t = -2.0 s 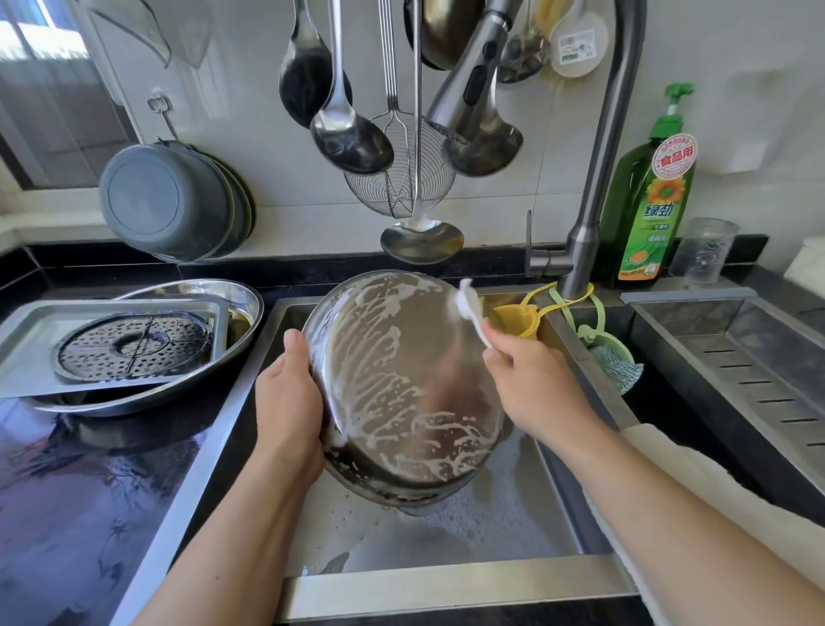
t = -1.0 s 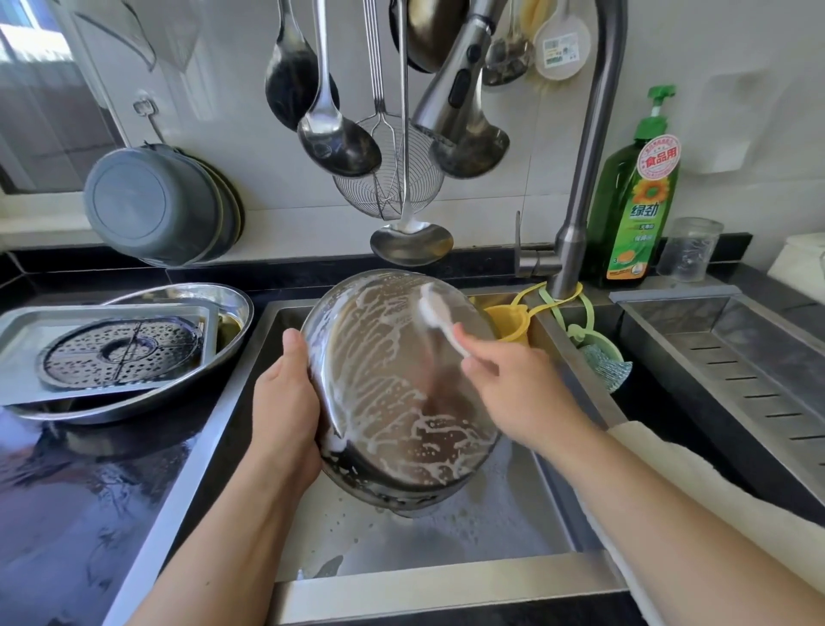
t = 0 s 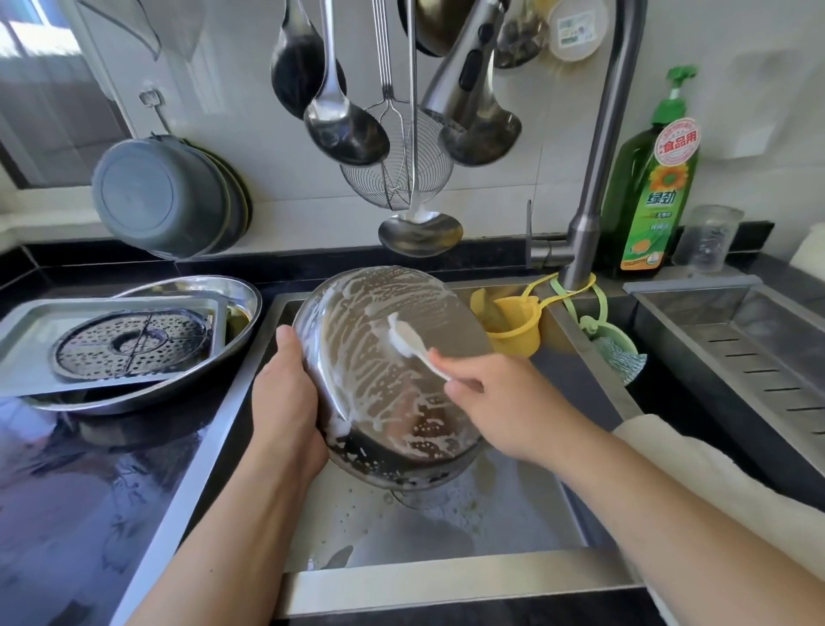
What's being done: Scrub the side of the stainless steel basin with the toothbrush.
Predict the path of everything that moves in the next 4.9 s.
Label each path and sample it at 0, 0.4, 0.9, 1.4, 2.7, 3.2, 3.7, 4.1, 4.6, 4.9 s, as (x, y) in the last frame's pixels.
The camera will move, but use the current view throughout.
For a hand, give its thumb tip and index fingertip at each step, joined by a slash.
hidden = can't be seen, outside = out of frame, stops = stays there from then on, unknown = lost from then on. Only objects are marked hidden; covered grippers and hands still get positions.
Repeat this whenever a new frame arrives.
stainless steel basin: (392, 376) (376, 364) (371, 360) (357, 350) (371, 343) (372, 354) (378, 350) (380, 355) (388, 360) (397, 360)
white toothbrush: (419, 350) (401, 363) (432, 355) (452, 338) (484, 332) (465, 345) (495, 333) (476, 331) (495, 330) (507, 331)
left hand: (283, 324)/(329, 332) (271, 328)/(315, 334) (264, 326)/(303, 334) (242, 332)/(277, 344) (260, 316)/(311, 317) (266, 316)/(313, 322) (262, 318)/(307, 321) (270, 312)/(320, 321) (274, 311)/(331, 325) (278, 310)/(331, 322)
right hand: (450, 374)/(421, 343) (439, 383)/(408, 353) (461, 377)/(432, 351) (480, 359)/(454, 334) (492, 348)/(502, 380) (483, 358)/(496, 390) (503, 345)/(510, 378) (489, 346)/(501, 382) (500, 346)/(508, 379) (512, 340)/(516, 370)

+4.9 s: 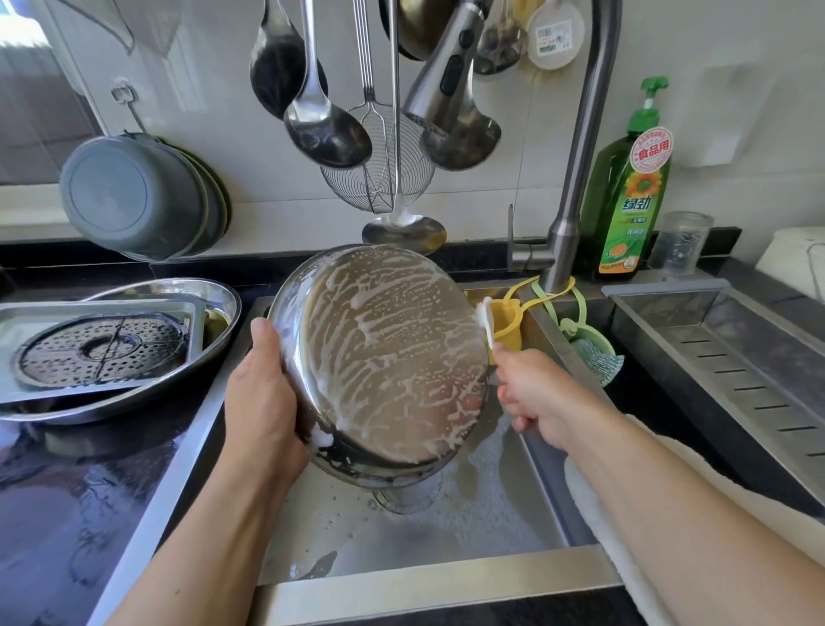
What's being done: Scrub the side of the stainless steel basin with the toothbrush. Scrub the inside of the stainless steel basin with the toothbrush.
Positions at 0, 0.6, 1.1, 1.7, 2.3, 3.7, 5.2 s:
stainless steel basin: (380, 364) (381, 368) (392, 372) (377, 394) (221, 512) outside outside
white toothbrush: (490, 333) (488, 326) (487, 312) (483, 321) (457, 299) outside outside
left hand: (257, 314)/(313, 325) (271, 316)/(326, 324) (277, 316)/(331, 327) (337, 326)/(342, 357) outside outside outside
right hand: (495, 342)/(499, 373) (495, 339)/(499, 374) (494, 325)/(499, 364) (496, 334)/(492, 375) (483, 316)/(500, 391) outside outside/(32, 520)

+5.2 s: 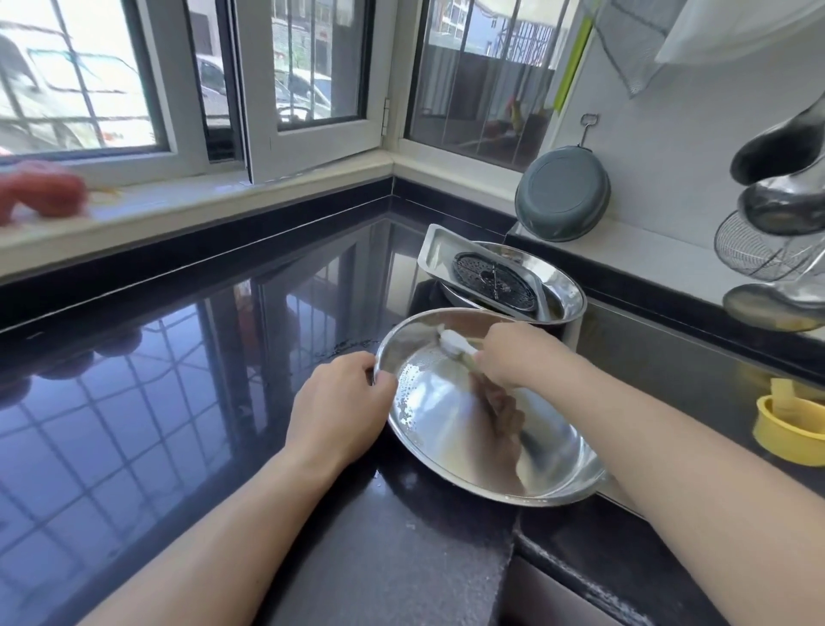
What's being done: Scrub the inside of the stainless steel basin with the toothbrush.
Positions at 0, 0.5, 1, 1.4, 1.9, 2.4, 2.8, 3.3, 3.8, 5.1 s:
stainless steel basin: (490, 408) (495, 407) (494, 405) (490, 406) (493, 406) (490, 403) (499, 402) (482, 395) (484, 395) (474, 392)
white toothbrush: (465, 347) (484, 345) (519, 351) (437, 378) (451, 388) (451, 407) (484, 385) (439, 422) (416, 371) (444, 401)
left hand: (375, 368)/(363, 391) (376, 367)/(364, 390) (372, 370)/(357, 390) (373, 367)/(362, 390) (372, 370)/(362, 392) (374, 369)/(371, 388) (384, 363)/(391, 353) (374, 367)/(379, 357) (375, 373)/(377, 371) (360, 364)/(358, 359)
right hand: (473, 357)/(492, 368) (501, 353)/(510, 351) (545, 361)/(545, 353) (456, 370)/(477, 388) (470, 384)/(492, 398) (468, 401)/(504, 420) (497, 384)/(522, 398) (455, 415)/(491, 438) (426, 367)/(449, 377) (458, 398)/(500, 411)

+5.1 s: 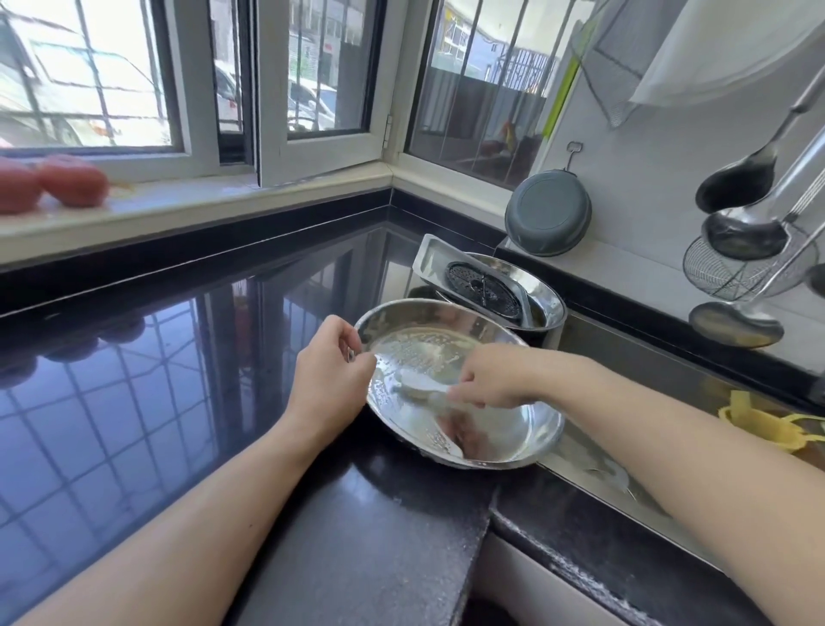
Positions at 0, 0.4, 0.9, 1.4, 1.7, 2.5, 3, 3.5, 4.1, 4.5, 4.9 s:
stainless steel basin: (459, 385) (457, 385) (456, 385) (455, 390) (456, 392) (456, 393) (458, 390) (498, 399) (522, 407) stops
white toothbrush: (432, 392) (424, 413) (469, 423) (457, 415) (474, 444) (461, 386) (497, 392) (555, 404) (612, 424) (596, 446) (593, 458)
left hand: (357, 356)/(355, 350) (355, 358)/(353, 353) (352, 355)/(361, 369) (353, 342)/(335, 375) (353, 341)/(336, 377) (356, 345)/(338, 376) (358, 349)/(341, 385) (411, 375)/(397, 397) (454, 435)/(438, 421) (473, 450)/(455, 451) (475, 451)/(457, 452)
right hand: (445, 391)/(482, 403) (436, 412)/(477, 435) (484, 420)/(524, 430) (474, 418)/(508, 426) (487, 430)/(515, 430) (482, 383)/(506, 389) (513, 392)/(551, 394) (610, 421)/(554, 401) (671, 435)/(622, 430) (653, 480)/(634, 478) (657, 471)/(653, 480)

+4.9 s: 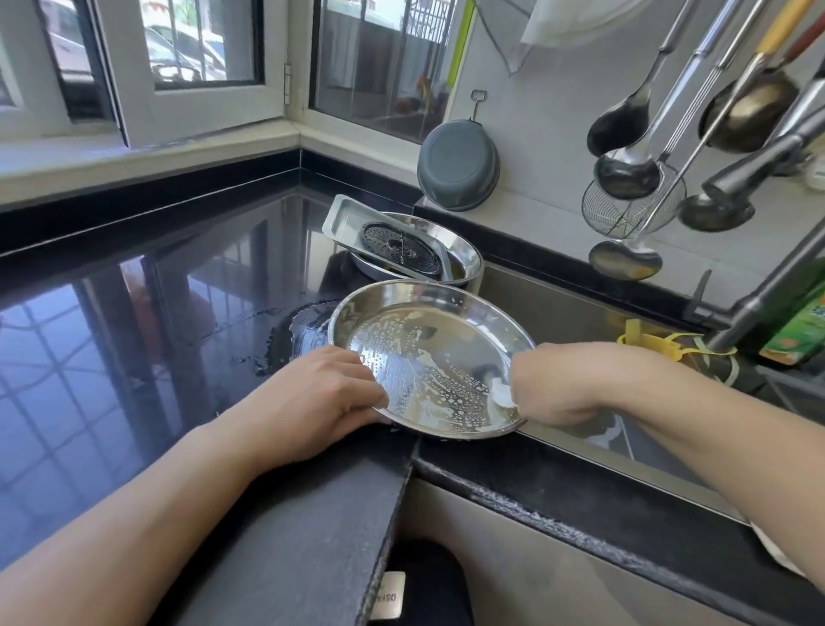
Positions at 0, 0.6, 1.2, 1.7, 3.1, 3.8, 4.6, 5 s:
white toothbrush: (505, 394) (509, 363) (512, 362) (480, 373) (502, 349) (493, 338) (474, 335) (467, 323)
left hand: (392, 404)/(378, 409) (394, 405)/(385, 409) (394, 409)/(385, 411) (394, 410)/(387, 412) (394, 409)/(387, 412) (395, 412)/(390, 411) (399, 417)/(396, 410) (400, 415)/(400, 408)
right hand: (558, 396)/(557, 404) (534, 366)/(530, 374) (533, 373)/(530, 378) (500, 382)/(503, 386) (519, 362)/(522, 364) (514, 346)/(517, 358) (489, 344)/(484, 352) (493, 329)/(480, 332)

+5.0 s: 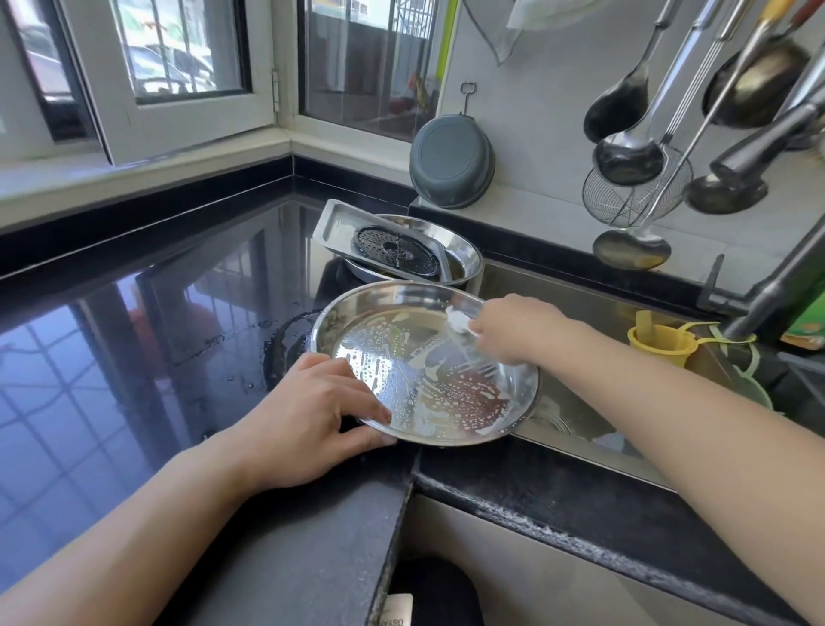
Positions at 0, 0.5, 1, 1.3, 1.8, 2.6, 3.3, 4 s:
white toothbrush: (467, 325) (463, 327) (473, 326) (459, 319) (476, 319) (476, 319) (520, 347) (526, 345)
left hand: (396, 430)/(397, 420) (394, 434)/(396, 422) (395, 432)/(393, 425) (396, 429)/(396, 424) (394, 423)/(392, 422) (395, 421)/(392, 423) (396, 424)/(389, 426) (393, 431)/(378, 434)
right hand: (494, 330)/(482, 333) (486, 337)/(482, 341) (511, 324)/(503, 331) (502, 316)/(493, 324) (517, 293)/(508, 306) (511, 290)/(509, 299) (537, 323)/(541, 322) (562, 315)/(566, 326)

